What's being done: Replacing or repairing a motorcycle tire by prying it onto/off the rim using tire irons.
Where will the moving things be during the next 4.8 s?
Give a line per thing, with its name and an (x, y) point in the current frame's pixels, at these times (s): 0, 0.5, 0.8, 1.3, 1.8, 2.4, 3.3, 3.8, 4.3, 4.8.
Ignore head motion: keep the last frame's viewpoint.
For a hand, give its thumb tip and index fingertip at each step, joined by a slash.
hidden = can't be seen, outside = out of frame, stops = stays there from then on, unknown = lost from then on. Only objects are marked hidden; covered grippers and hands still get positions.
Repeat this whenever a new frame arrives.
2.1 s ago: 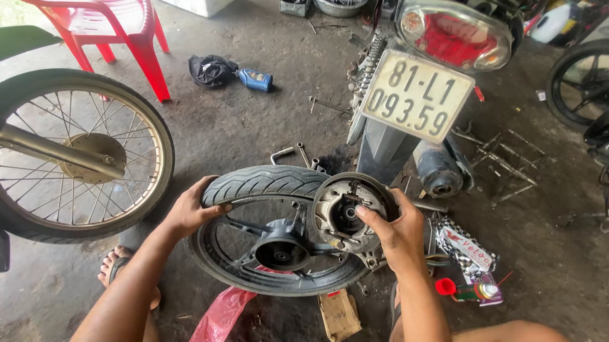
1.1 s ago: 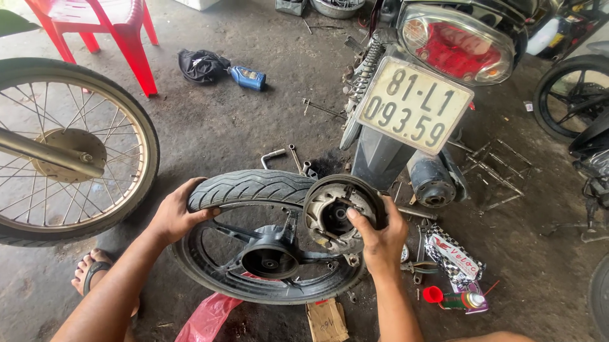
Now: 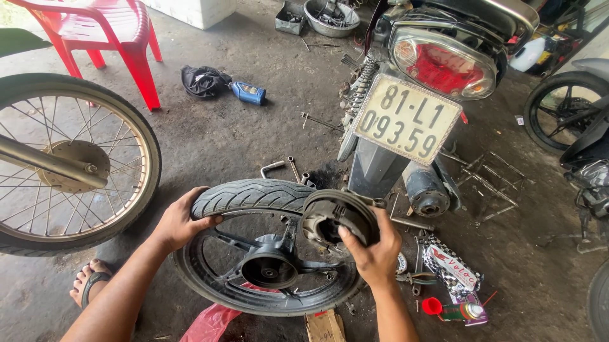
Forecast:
alloy motorcycle wheel with tire: (269, 252) (268, 251) (269, 252) (268, 255) (267, 256) (265, 257) (242, 244) (237, 234) (240, 246) (226, 275)
round drum brake assembly: (339, 223) (311, 241) (311, 240) (337, 241) (340, 221) (342, 220) (413, 196) hidden hidden hidden
left hand: (219, 221)/(210, 190) (220, 221)/(209, 190) (220, 222)/(210, 191) (223, 221)/(212, 190) (220, 222)/(211, 190) (280, 218)/(268, 177) (222, 172)/(213, 171) (235, 159)/(217, 165) (223, 169)/(188, 174) (167, 214)/(159, 233)
right hand: (344, 226)/(357, 208) (310, 256)/(329, 226) (313, 255)/(330, 230) (359, 246)/(356, 211) (361, 225)/(368, 210) (361, 223)/(371, 209) (412, 199)/(430, 164) (523, 338)/(534, 311) (534, 305)/(538, 287) (394, 269)/(395, 262)

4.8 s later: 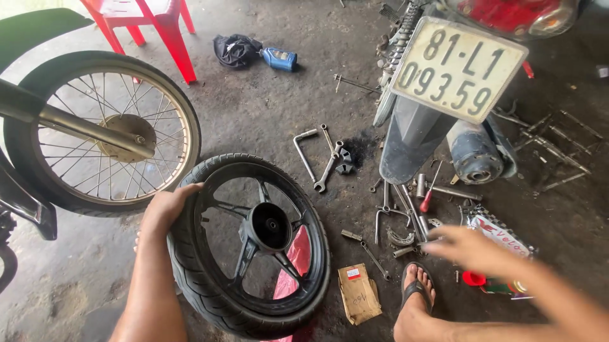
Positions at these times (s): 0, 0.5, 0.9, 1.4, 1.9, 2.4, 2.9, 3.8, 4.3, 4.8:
alloy motorcycle wheel with tire: (255, 242) (256, 240) (263, 189) (274, 194) (282, 191) (297, 182) stops
small silver wrench: (375, 260) (375, 260) (375, 260) (375, 260) (375, 260) (375, 260) (363, 248) (335, 217) (333, 219) (328, 209)
left hand: (198, 183)/(192, 201) (203, 193)/(193, 207) (207, 212)/(212, 222) (324, 279)/(325, 274) (283, 271)/(279, 232) (317, 255)/(300, 231) (308, 225)/(305, 226) (312, 226)/(305, 227) (313, 225)/(310, 225) (311, 225)/(313, 224)
right hand: (425, 245)/(427, 237) (312, 300)/(301, 310) (342, 207)/(326, 207) (346, 236)/(348, 233) (390, 239)/(391, 239) (386, 246)/(388, 246) (363, 252)/(371, 250) (333, 212)/(329, 212) (332, 215)/(334, 213) (323, 207)/(324, 206)

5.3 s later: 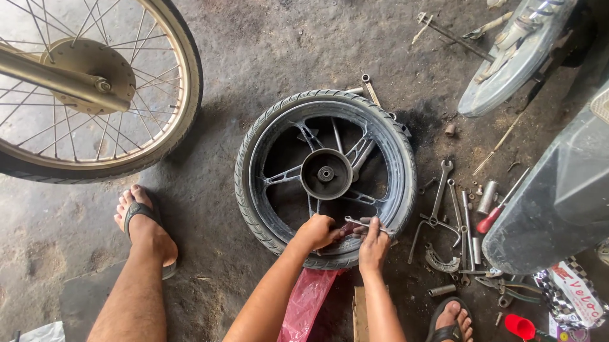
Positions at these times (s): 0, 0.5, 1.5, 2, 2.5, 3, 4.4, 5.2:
small silver wrench: (366, 225) (355, 226) (354, 232) (354, 235) (371, 222) (364, 222) stops
left hand: (339, 234)/(335, 233) (326, 225)/(332, 217) (320, 228)/(331, 227) (318, 227)/(330, 226) (330, 237)/(329, 233) (334, 236)/(326, 228) stops
right hand: (374, 219)/(361, 220) (354, 219)/(350, 222) (346, 229)/(341, 235) (356, 226)/(349, 228) (374, 220)/(366, 216) (362, 217)/(363, 214) stops

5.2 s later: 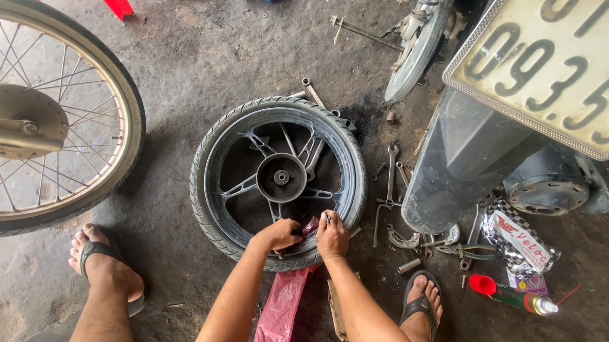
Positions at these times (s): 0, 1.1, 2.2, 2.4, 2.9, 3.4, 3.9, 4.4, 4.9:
left hand: (305, 237)/(301, 232) (303, 235)/(301, 231) (306, 223)/(295, 234) (306, 225)/(303, 227) (305, 224)/(299, 230) (307, 226)/(296, 230) (304, 234)/(299, 231) (301, 229)/(295, 232) (301, 229)/(295, 233)

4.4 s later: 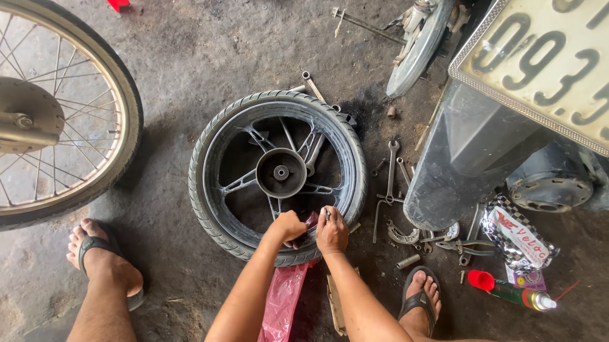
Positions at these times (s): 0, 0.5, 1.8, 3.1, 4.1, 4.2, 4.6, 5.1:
small silver wrench: (327, 214) (327, 215) hidden (376, 259) stops
steel tire iron: hidden hidden hidden (372, 217) (343, 248) (347, 246) (335, 242) (334, 240)
left hand: (301, 226)/(296, 228) (301, 226)/(295, 229) (368, 228)/(368, 212) (309, 240)/(303, 239) (328, 248)/(316, 228) (327, 247)/(315, 227) (328, 247)/(309, 231) (327, 243)/(309, 225)
right hand: (324, 209)/(326, 209) (324, 209)/(326, 209) (383, 246)/(383, 254) (367, 222)/(364, 219) (337, 240)/(339, 235) (339, 242)/(339, 239) (347, 256)/(338, 240) (342, 246)/(334, 237)

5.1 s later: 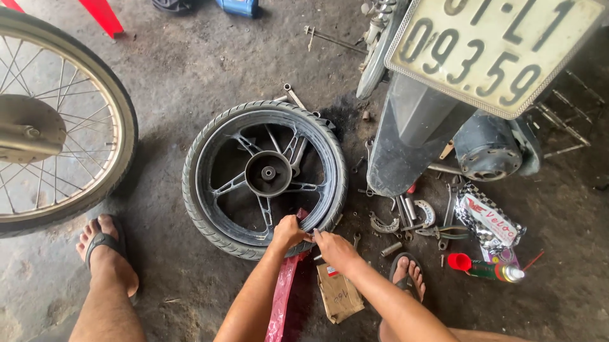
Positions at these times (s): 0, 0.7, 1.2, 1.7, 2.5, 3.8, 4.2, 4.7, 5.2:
steel tire iron: (318, 235) (303, 221) (298, 215) (298, 218) (303, 206) (288, 225) (286, 226) (293, 226) hidden
left hand: (313, 239)/(296, 225) (307, 242)/(300, 220) (315, 248)/(299, 220) (313, 255)/(298, 218) (267, 233)/(253, 239) (283, 180)/(283, 176) (307, 177)/(301, 190) (321, 195)/(310, 189) (306, 230)/(304, 232)
right hand: (326, 239)/(318, 231) (296, 210)/(301, 217) (291, 201)/(299, 210) (294, 209)/(298, 208) (297, 201)/(301, 210) (280, 207)/(283, 202) (278, 207)/(281, 194) (295, 217)/(296, 203) (372, 185)/(384, 173)

